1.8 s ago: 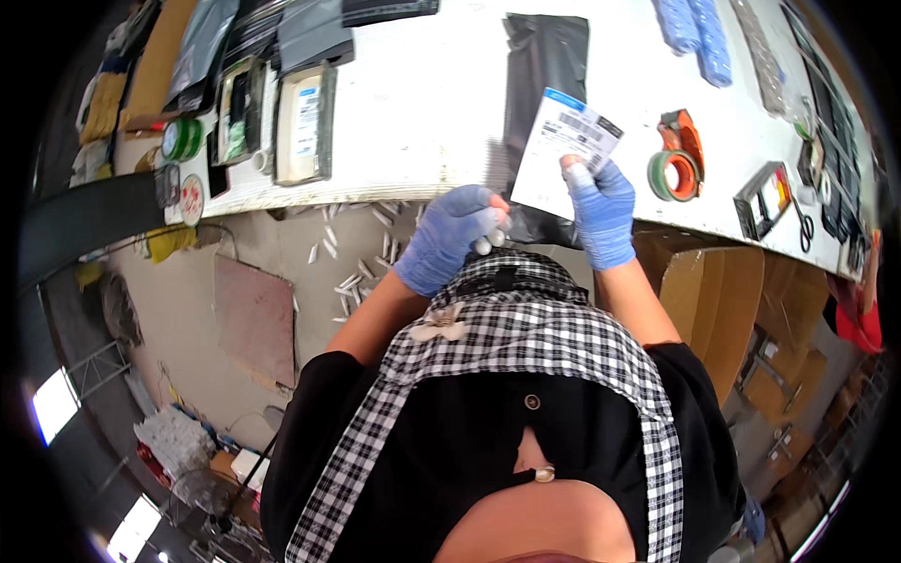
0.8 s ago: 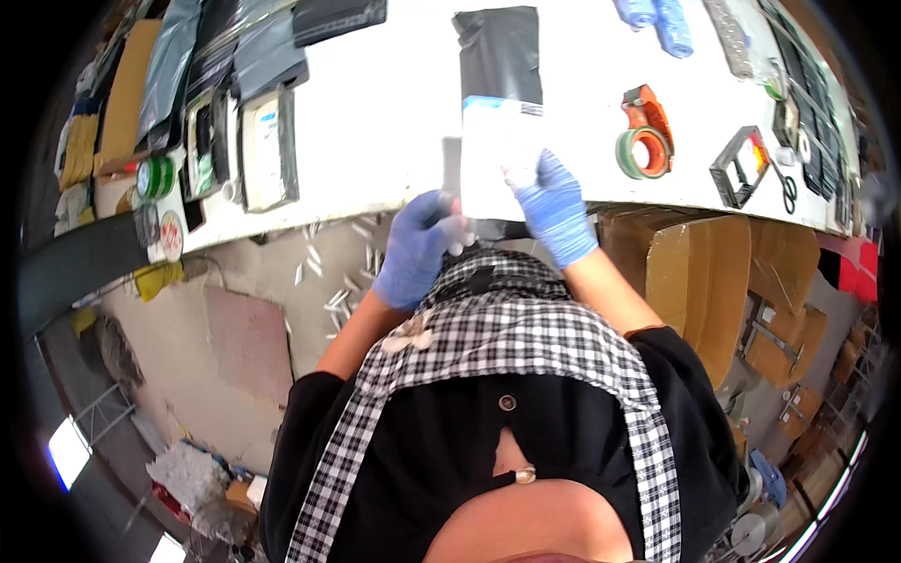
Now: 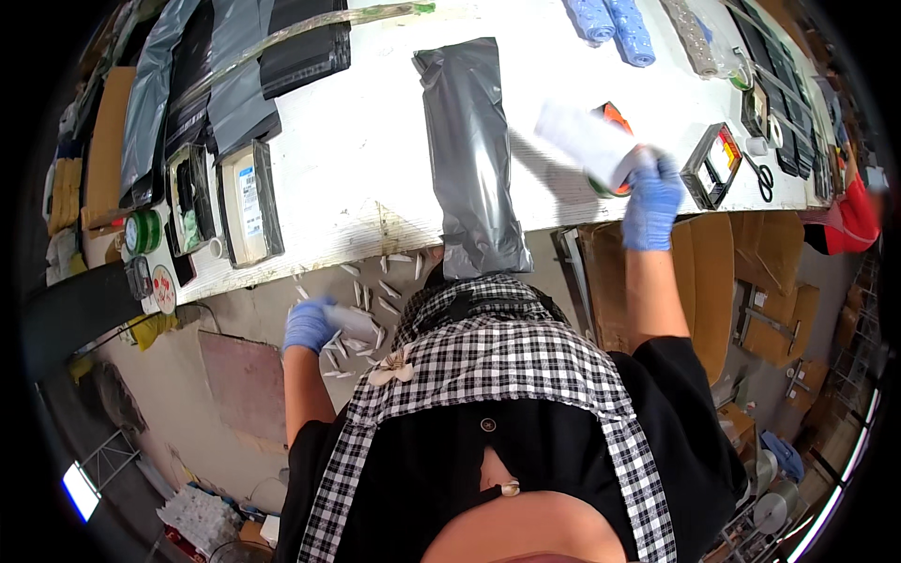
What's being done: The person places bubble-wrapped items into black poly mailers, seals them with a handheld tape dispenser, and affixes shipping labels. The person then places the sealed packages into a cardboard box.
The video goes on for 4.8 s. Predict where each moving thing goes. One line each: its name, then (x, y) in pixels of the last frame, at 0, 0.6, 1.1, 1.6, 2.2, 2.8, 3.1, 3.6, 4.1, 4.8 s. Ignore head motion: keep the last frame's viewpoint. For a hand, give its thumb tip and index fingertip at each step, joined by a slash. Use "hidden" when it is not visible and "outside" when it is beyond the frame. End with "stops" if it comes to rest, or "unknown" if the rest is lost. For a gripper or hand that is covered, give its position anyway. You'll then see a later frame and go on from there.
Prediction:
black poly mailer: (472, 158) (469, 170) (463, 172) (457, 180) (451, 178) (461, 176) (437, 171) (433, 157) (456, 176) (447, 154)
white shipping label: (586, 141) (477, 102) (474, 139) (468, 139) (469, 140) (453, 133) hidden hidden hidden (483, 141)
orange tape dispenser: (614, 141) (614, 141) (614, 141) (533, 266) (539, 280) (514, 267) (444, 265) (423, 268) (479, 279) (487, 287)
left hand: (346, 313)/(340, 304) (475, 266)/(476, 259) (422, 264)/(425, 264) (439, 258)/(452, 254) (386, 234)/(373, 221) (457, 269)/(440, 240) (418, 286)/(410, 264) (394, 256)/(374, 241) (409, 257)/(405, 249) (405, 243)/(390, 200)
right hand: (622, 153)/(620, 154) (445, 141)/(456, 90) (607, 193)/(642, 166) (548, 281)/(552, 239) (544, 295)/(551, 262) (520, 286)/(530, 252) (465, 291)/(465, 243) (451, 290)/(441, 235) (501, 312)/(481, 275) (505, 319)/(489, 280)

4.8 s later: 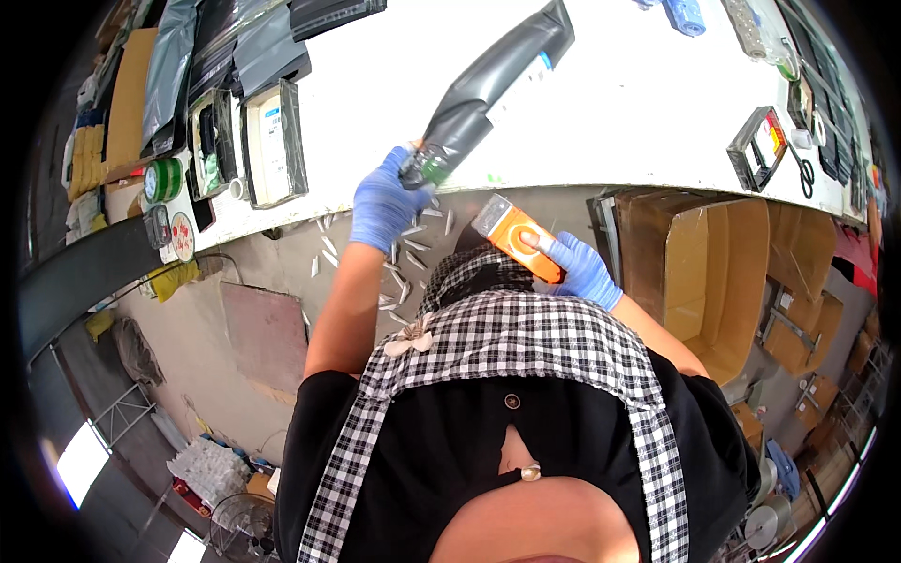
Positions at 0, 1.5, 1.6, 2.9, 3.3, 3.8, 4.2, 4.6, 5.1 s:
black poly mailer: (481, 99) (517, 126) (523, 117) hidden hidden hidden hidden hidden hidden
white shipping label: (521, 87) (545, 106) (538, 101) hidden hidden hidden hidden hidden hidden
orange tape dispenser: (520, 239) (580, 253) (614, 250) (679, 97) stops
blue wrapped roll: (686, 15) hidden hidden hidden outside outside outside outside outside
left hand: (433, 190)/(418, 144) (414, 188)/(401, 156) (453, 178)/(437, 120) (459, 79)/(455, 57) (478, 130)/(476, 104) (484, 111)/(483, 97) (379, 32)/(377, 17) (348, 7)/outside outside
right hand: (535, 277)/(521, 233) (574, 256)/(566, 238) (623, 243)/(602, 222) unknown

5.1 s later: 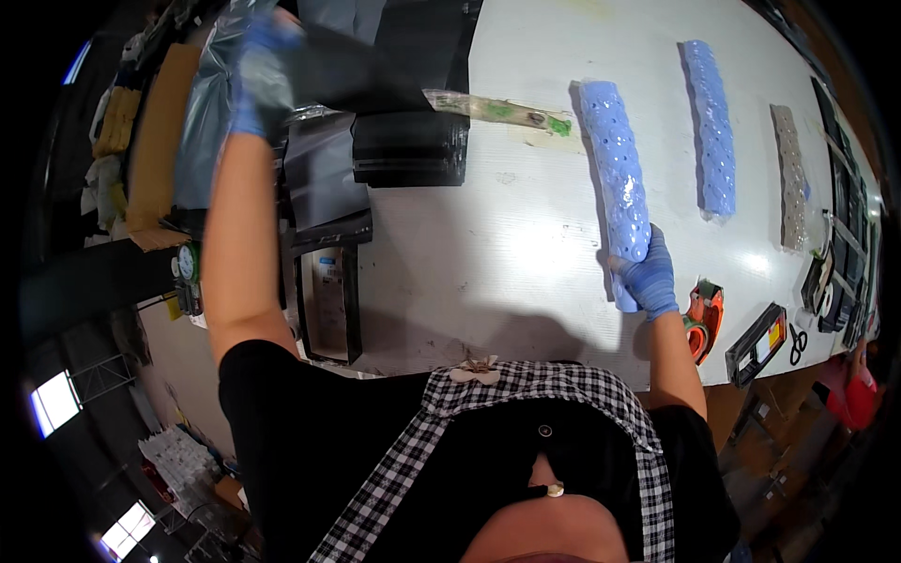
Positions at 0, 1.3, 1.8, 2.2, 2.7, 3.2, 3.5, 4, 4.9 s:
blue wrapped roll: (617, 176) (597, 339) (563, 297) (546, 336) (537, 284) (555, 286) (540, 265) (556, 278) (589, 302)
black poly mailer: (352, 73) (627, 186) (606, 142) (581, 214) (598, 165) (599, 167) (554, 146) (568, 162) (579, 153)
small white card: hidden hidden hidden (749, 357) (749, 357) (749, 358) (746, 358) (751, 362) (611, 273)
left hand: (308, 31)/(305, 32) (592, 247)/(588, 227) (553, 239)/(557, 227) (530, 312)/(518, 278) (550, 235)/(546, 207) (576, 272)/(558, 234) (559, 244)/(528, 214) (558, 258)/(532, 213) (570, 239)/(577, 227)
right hand: (609, 258)/(633, 230) (579, 419)/(625, 371) (611, 262)/(636, 251) (660, 360)/(665, 353) (733, 345)/(734, 343) (733, 351)/(734, 351) (732, 347)/(733, 348) (741, 355)/(741, 355) (598, 256)/(606, 250)

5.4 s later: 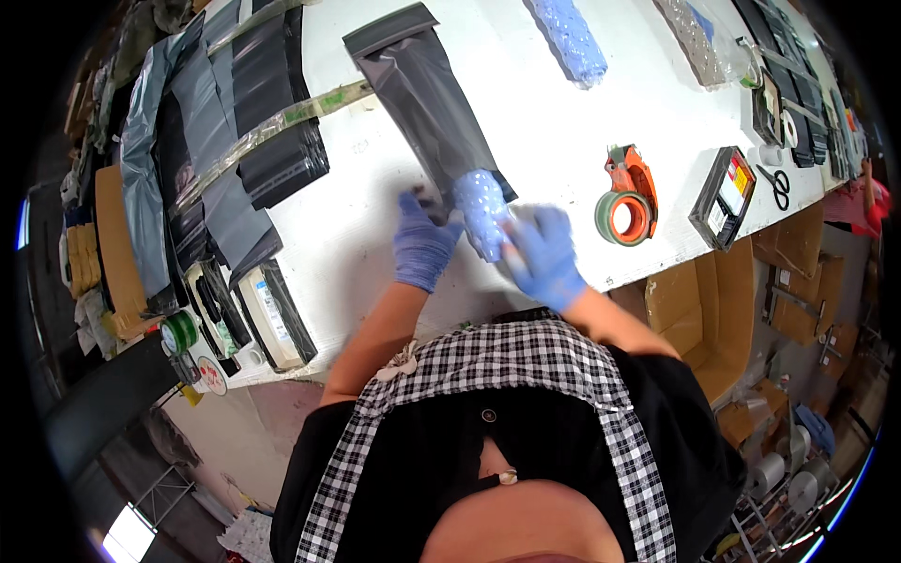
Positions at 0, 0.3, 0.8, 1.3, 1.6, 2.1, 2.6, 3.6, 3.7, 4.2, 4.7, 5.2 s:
black poly mailer: (427, 110) (427, 115) (429, 195) (433, 220) (434, 230) (441, 232) (431, 217) (459, 246) (454, 245) (450, 249) (436, 311) (436, 311)
thin adhesive liner strip: hidden hidden hidden hidden (451, 335) (596, 323) hidden hidden hidden hidden hidden hidden
white shipping label: hidden hidden (272, 310) (272, 310) (272, 310) (272, 310) (272, 310) (272, 310) (272, 310) (267, 296) (413, 329) (475, 328)
left hand: (454, 208)/(431, 191) (451, 241)/(445, 233) (434, 316)/(429, 325) (440, 337)/(435, 329) (438, 328)/(434, 317) (411, 326)/(409, 317) (438, 300)/(436, 292) (327, 325)/(318, 316) (288, 314)/(272, 300) (283, 303)/(277, 300) (432, 358)/(399, 343) (459, 360)/(459, 354)
right hand: (498, 241)/(497, 223) (467, 229)/(467, 223) (498, 289)/(506, 267) (438, 335)/(440, 322) (469, 343)/(470, 330) (598, 334)/(599, 326) (488, 294)/(489, 290) (480, 338)/(470, 311) (479, 338)/(468, 313) (476, 339)/(465, 312) (444, 341)/(439, 330) (479, 335)/(476, 315)

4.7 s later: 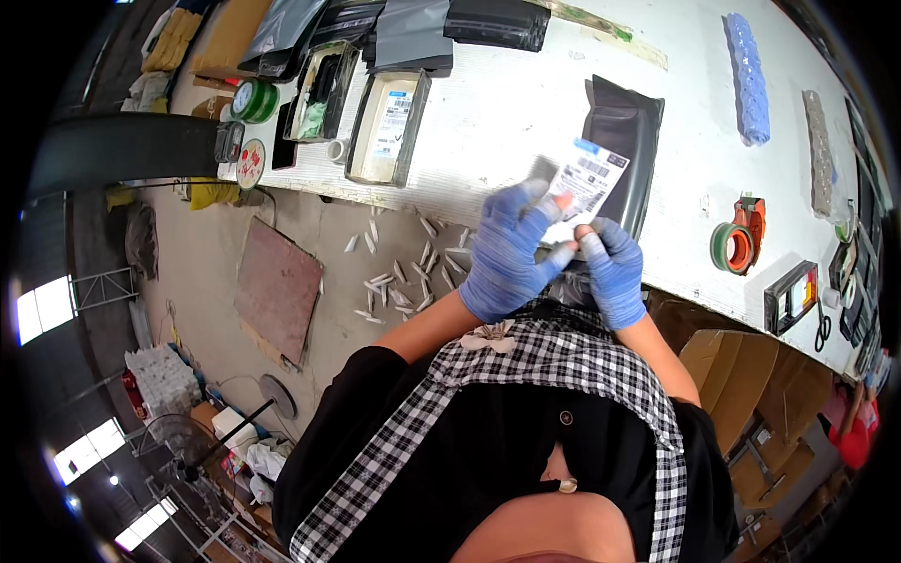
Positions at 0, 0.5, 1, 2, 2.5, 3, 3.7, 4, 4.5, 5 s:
orange tape dispenser: (738, 236) (738, 236) (738, 236) (738, 236) (738, 236) (738, 236) (649, 289) (576, 305) (590, 300) (557, 280)
black poly mailer: (625, 148) (625, 148) (625, 148) (625, 148) (620, 189) (612, 191) (627, 204) (627, 216) (627, 216) (593, 205)
white shipping label: (584, 187) (621, 239) (641, 248) (627, 259) (632, 173) (628, 176) (636, 194) (640, 200) (640, 200) hidden
left hand: (558, 244)/(555, 197) (572, 270)/(572, 266) (571, 272)/(571, 270) (524, 262)/(521, 260) (521, 290)/(519, 271) (562, 281)/(564, 274) (552, 256)/(553, 253) (551, 273)/(550, 275) (530, 245)/(517, 197) (525, 286)/(528, 254)
right hand: (576, 238)/(572, 228) (604, 256)/(607, 240) (620, 258)/(623, 240) (674, 246)/(659, 237) (585, 242)/(602, 206) (582, 296)/(603, 251) (655, 308)/(682, 273) (577, 325)/(601, 299) (593, 320)/(613, 297) (556, 309)/(583, 268)

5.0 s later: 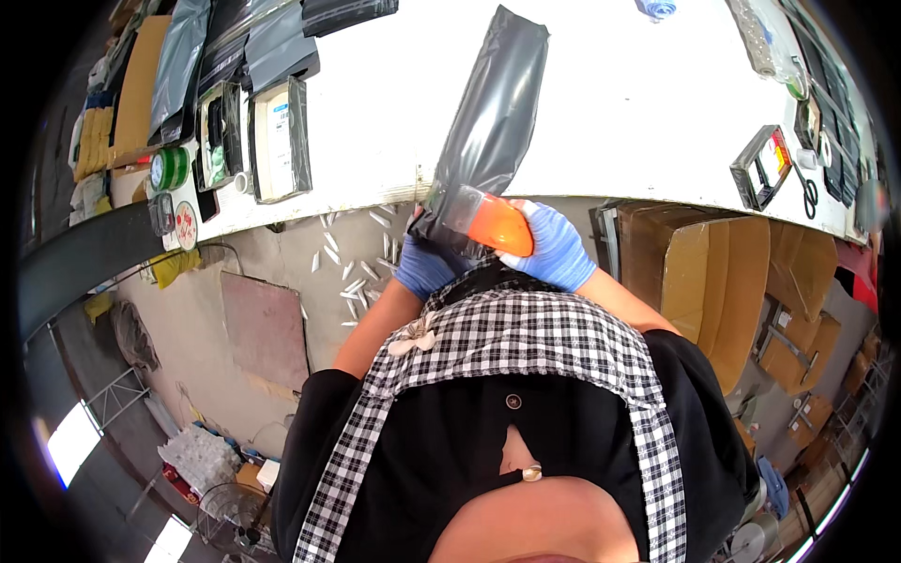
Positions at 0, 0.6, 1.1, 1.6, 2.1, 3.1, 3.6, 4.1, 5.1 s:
orange tape dispenser: (490, 222) (532, 252) (515, 230) (650, 167) (662, 126) stops
blue wrapped roll: (656, 8) (656, 8) (656, 8) (656, 8) (656, 8) outside outside (641, 6) (586, 154)
black poly mailer: (487, 129) (513, 129) (506, 123) (507, 81) hidden hidden hidden hidden hidden
white shipping label: hidden hidden (527, 106) (496, 71) hidden hidden hidden hidden hidden
left hand: (464, 239)/(460, 206) (451, 215)/(429, 194) (431, 197)/(447, 198) (467, 185)/(436, 143) (461, 45)/outside (351, 8)/outside outside (568, 43)/(571, 38) (536, 67)/(530, 43)
right hand: (503, 253)/(515, 201) (550, 295)/(545, 255) (536, 254)/(526, 231) (661, 173)/(669, 148) outside (588, 32)/(619, 5) (588, 32)/(617, 5) (660, 65)/(657, 58) (621, 209)/(617, 193)

